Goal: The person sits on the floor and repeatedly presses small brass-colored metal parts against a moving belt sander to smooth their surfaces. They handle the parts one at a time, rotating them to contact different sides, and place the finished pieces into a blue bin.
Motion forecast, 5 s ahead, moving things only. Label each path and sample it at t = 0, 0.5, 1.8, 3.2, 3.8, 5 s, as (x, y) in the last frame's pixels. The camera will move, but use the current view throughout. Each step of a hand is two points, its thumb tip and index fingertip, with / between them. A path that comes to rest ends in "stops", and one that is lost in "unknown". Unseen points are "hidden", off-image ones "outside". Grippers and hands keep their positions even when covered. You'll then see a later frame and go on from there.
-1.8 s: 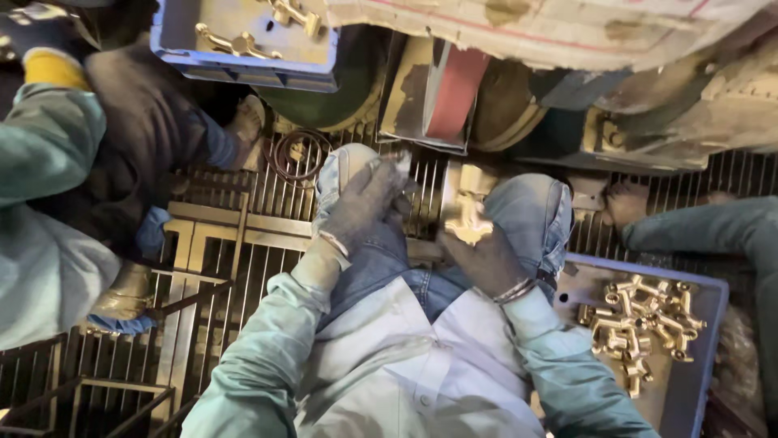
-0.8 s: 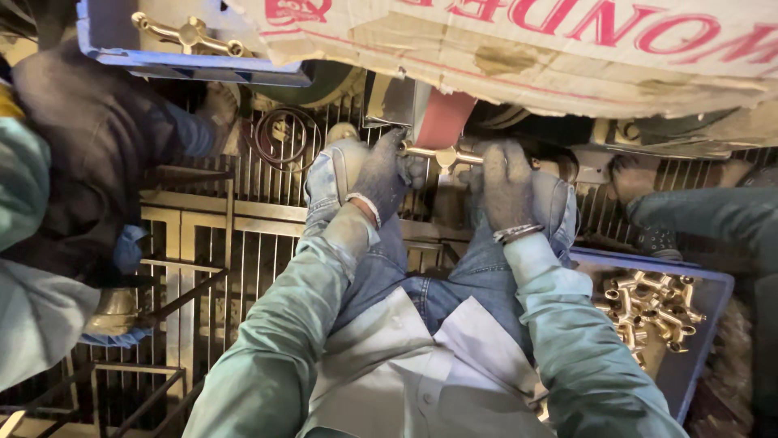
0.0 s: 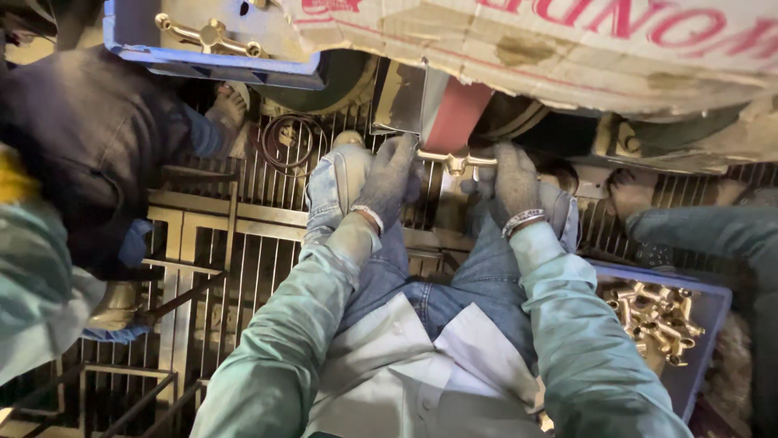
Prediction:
brass faucet body: (456, 162) (442, 171) (411, 149) (452, 167) (451, 179) (452, 178)
left hand: (408, 133)/(417, 143) (396, 178)/(392, 149) (369, 126)/(376, 148) (441, 181)/(438, 178) (442, 167)/(440, 169) (408, 156)/(413, 168)
right hand: (503, 140)/(487, 146) (498, 172)/(476, 175) (459, 141)/(447, 151) (448, 187)/(459, 155) (457, 158)/(454, 159) (520, 180)/(482, 184)

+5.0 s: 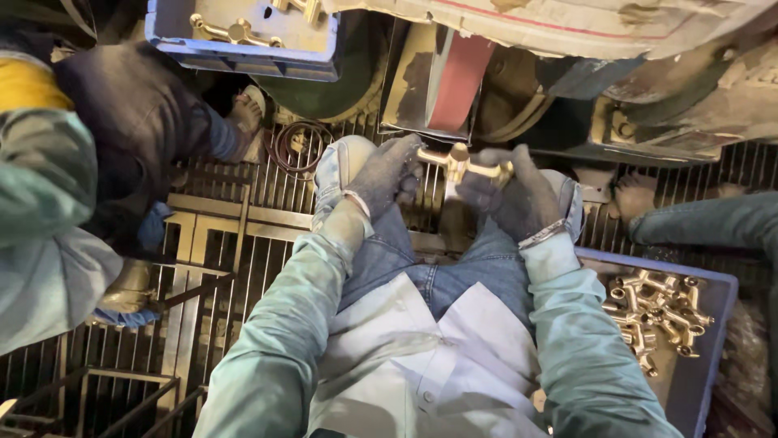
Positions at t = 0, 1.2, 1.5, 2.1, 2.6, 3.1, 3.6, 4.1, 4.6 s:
brass faucet body: (458, 163) (435, 159) (433, 158) (433, 154) (251, 43) outside outside outside hidden
brass faucet body: hidden hidden hidden hidden hidden hidden hidden (733, 302) (472, 188)
left hand: (416, 136)/(421, 150) (398, 126)/(404, 141) (394, 129)/(399, 142) (397, 121)/(406, 133) (235, 49)/(257, 58) (400, 139)/(406, 147) (426, 161)/(433, 167) (422, 158)/(430, 173) (406, 166)/(411, 177)
right hand: (522, 151)/(486, 158) (463, 140)/(463, 153) (460, 141)/(462, 155) (468, 144)/(465, 150) (630, 295)/(676, 299) (615, 282)/(643, 286) (602, 270)/(634, 279) (709, 318)/(734, 310) (474, 190)/(463, 168)

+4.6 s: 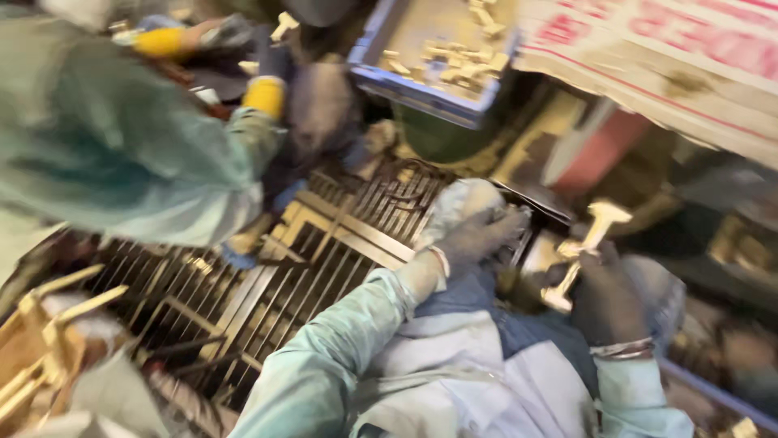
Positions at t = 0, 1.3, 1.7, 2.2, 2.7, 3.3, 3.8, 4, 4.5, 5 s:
brass faucet body: (582, 253) (555, 217) (570, 216) (566, 220) (574, 227) (573, 223) (535, 206) (536, 203) (530, 204) (566, 224)
left hand: (522, 215)/(519, 229) (514, 189)/(517, 199) (533, 176)/(535, 190) (527, 188)/(541, 197) (544, 202)/(562, 219) (524, 195)/(530, 203) (502, 190)/(501, 192) (508, 199)/(502, 192) (540, 197)/(524, 184) (526, 185)/(536, 199)
right hand: (585, 254)/(578, 233) (601, 230)/(584, 221) (613, 232)/(600, 225) (615, 234)/(610, 232) (597, 230)/(609, 232) (635, 234)/(618, 233) (584, 210)/(565, 210) (530, 217)/(539, 210) (518, 226)/(529, 225) (615, 233)/(601, 230)

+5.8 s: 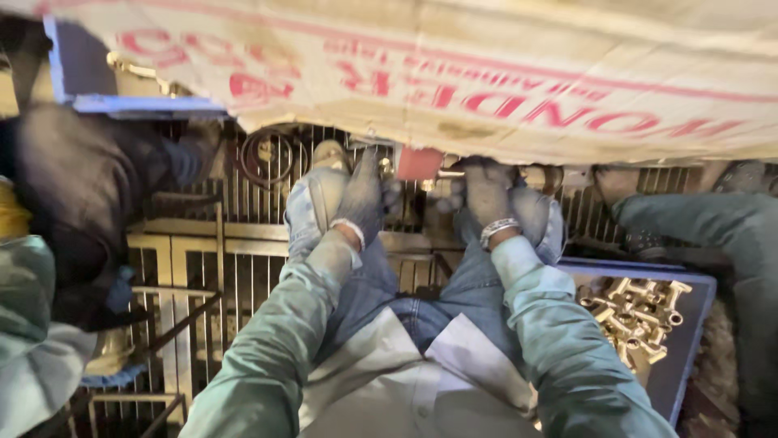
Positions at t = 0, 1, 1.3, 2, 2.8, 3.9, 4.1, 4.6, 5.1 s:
brass faucet body: (428, 175) (435, 197) (410, 206) (392, 171) (390, 171) (430, 207) (434, 194) (428, 183) (429, 182)
left hand: (370, 151)/(390, 158) (382, 179)/(391, 176) (363, 210)/(361, 186) (351, 163)/(354, 157) (344, 157)/(353, 153) (374, 185)/(391, 195) (387, 173)/(396, 185) (379, 152)/(400, 163) (376, 155)/(391, 159)
right hand: (467, 153)/(458, 161) (482, 191)/(465, 187) (465, 196)/(444, 193) (421, 181)/(413, 174) (448, 154)/(425, 169) (483, 194)/(464, 191) (492, 182)/(466, 185) (468, 179)/(459, 178) (468, 185)/(468, 157)

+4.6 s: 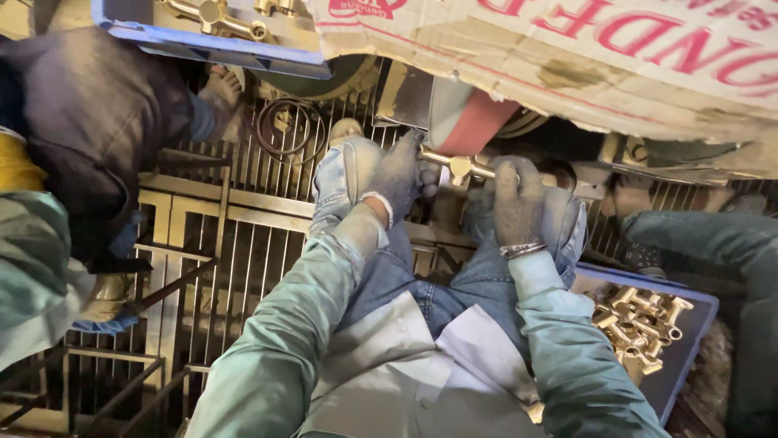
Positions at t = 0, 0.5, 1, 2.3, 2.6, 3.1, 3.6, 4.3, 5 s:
brass faucet body: (461, 167) (461, 166) (463, 159) (423, 152) (417, 150) (413, 145) (415, 165) (469, 187) (452, 179)
left hand: (415, 128)/(433, 143) (412, 132)/(424, 138) (414, 126)/(427, 148) (385, 144)/(383, 140) (380, 132)/(380, 136) (372, 118)/(383, 141) (368, 133)/(380, 132) (458, 202)/(455, 176) (446, 169)/(445, 168)
right hand: (505, 166)/(494, 165) (500, 174)/(503, 147) (493, 144)/(486, 136) (470, 133)/(443, 143) (464, 142)/(449, 151) (466, 138)/(455, 151) (457, 186)/(466, 160) (459, 200)/(481, 160) (463, 162)/(459, 155)

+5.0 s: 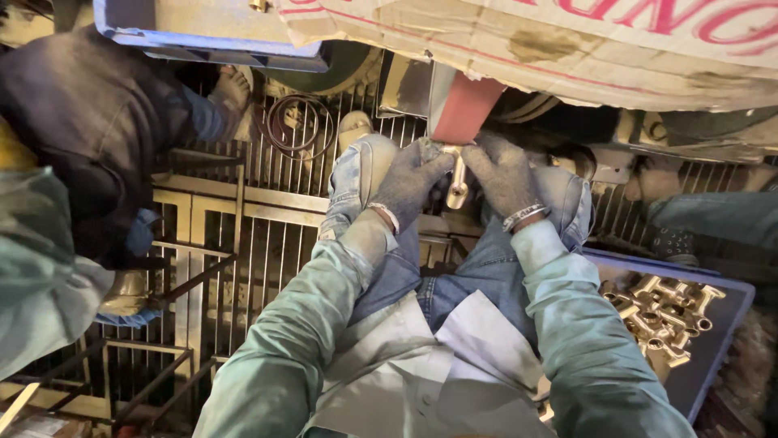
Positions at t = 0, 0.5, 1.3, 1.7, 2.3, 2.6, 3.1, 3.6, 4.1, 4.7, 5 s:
brass faucet body: (457, 168) (467, 149) (463, 186) (450, 153) (445, 152) (446, 157) (439, 151) (439, 177) (316, 82) hidden hidden
left hand: (451, 158)/(450, 157) (454, 149)/(451, 146) (427, 151)/(427, 163) (406, 118)/(417, 131) (406, 112)/(412, 126) (403, 124)/(408, 132) (398, 121)/(404, 131) (399, 131)/(402, 135) (239, 64)/(264, 64) (421, 179)/(424, 189) (414, 165)/(419, 177)
right hand: (468, 150)/(464, 143) (480, 119)/(467, 151) (523, 167)/(484, 180) (485, 152)/(482, 152) (475, 141)/(474, 151) (477, 153)/(479, 151) (468, 142)/(468, 144) (455, 216)/(464, 188) (436, 218)/(438, 197) (612, 220)/(642, 204) (644, 337)/(687, 343)

